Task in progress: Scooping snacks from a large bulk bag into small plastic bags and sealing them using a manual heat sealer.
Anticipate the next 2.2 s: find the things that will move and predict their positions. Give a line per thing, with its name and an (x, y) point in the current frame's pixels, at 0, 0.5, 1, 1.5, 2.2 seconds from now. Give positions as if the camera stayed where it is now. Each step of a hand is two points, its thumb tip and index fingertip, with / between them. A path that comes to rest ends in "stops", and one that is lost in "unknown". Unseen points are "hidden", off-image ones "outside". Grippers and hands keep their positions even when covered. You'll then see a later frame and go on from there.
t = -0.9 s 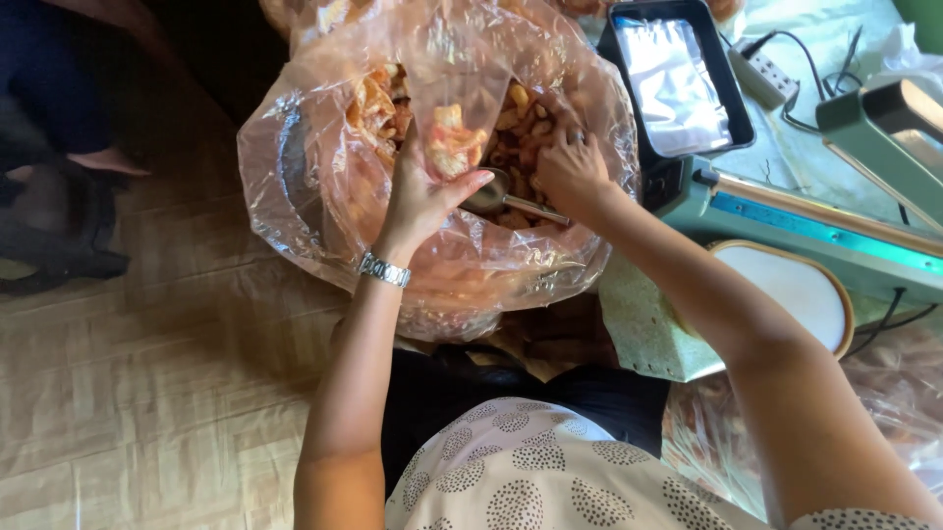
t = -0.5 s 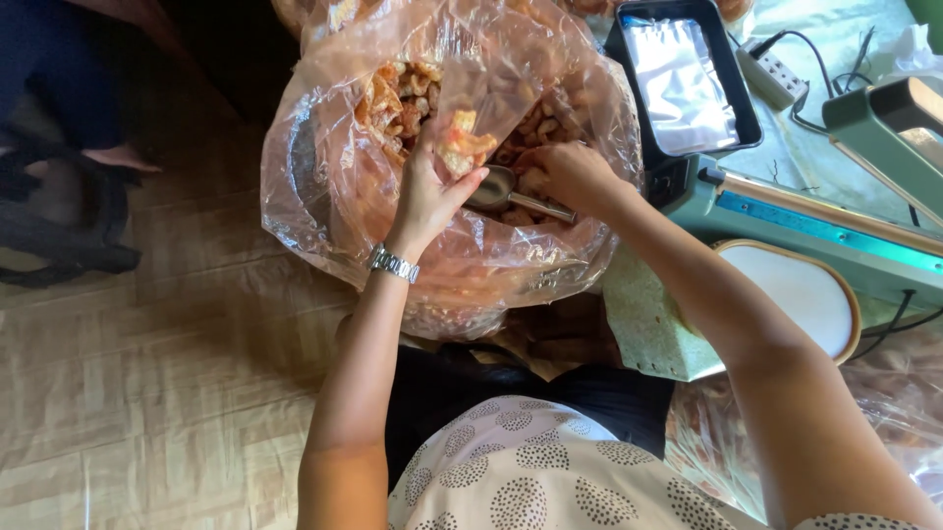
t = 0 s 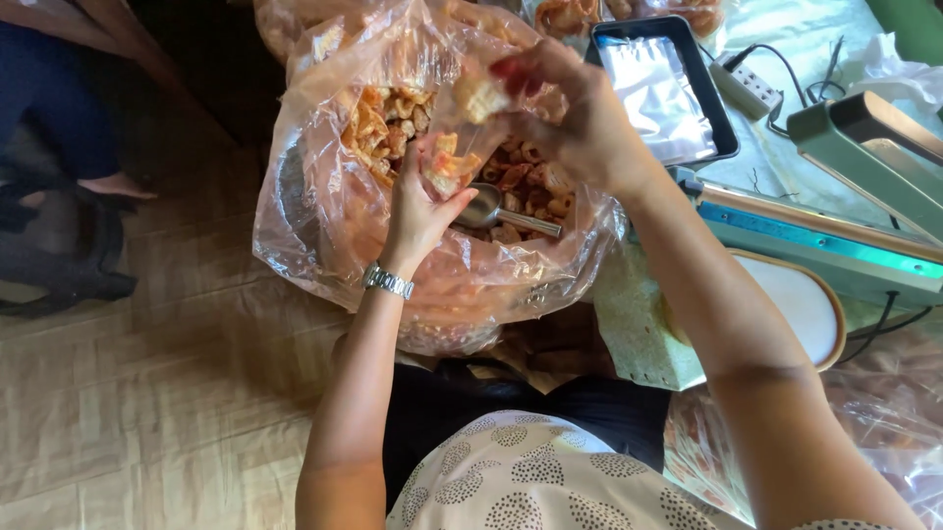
small clear plastic bag: (460, 140) (504, 131) (525, 94) (691, 160) (774, 204)
handful of golden fried snacks: (480, 94) (510, 125) (522, 86) (701, 139) (790, 188)
left hand: (478, 195)/(445, 137) (502, 212)/(514, 186) (523, 149)/(494, 108) (722, 226)/(679, 132) (785, 241)/(748, 179)
right hand: (500, 119)/(500, 74) (491, 171)/(499, 61) (555, 135)/(532, 96) (743, 189)/(708, 142) (841, 241)/(790, 217)

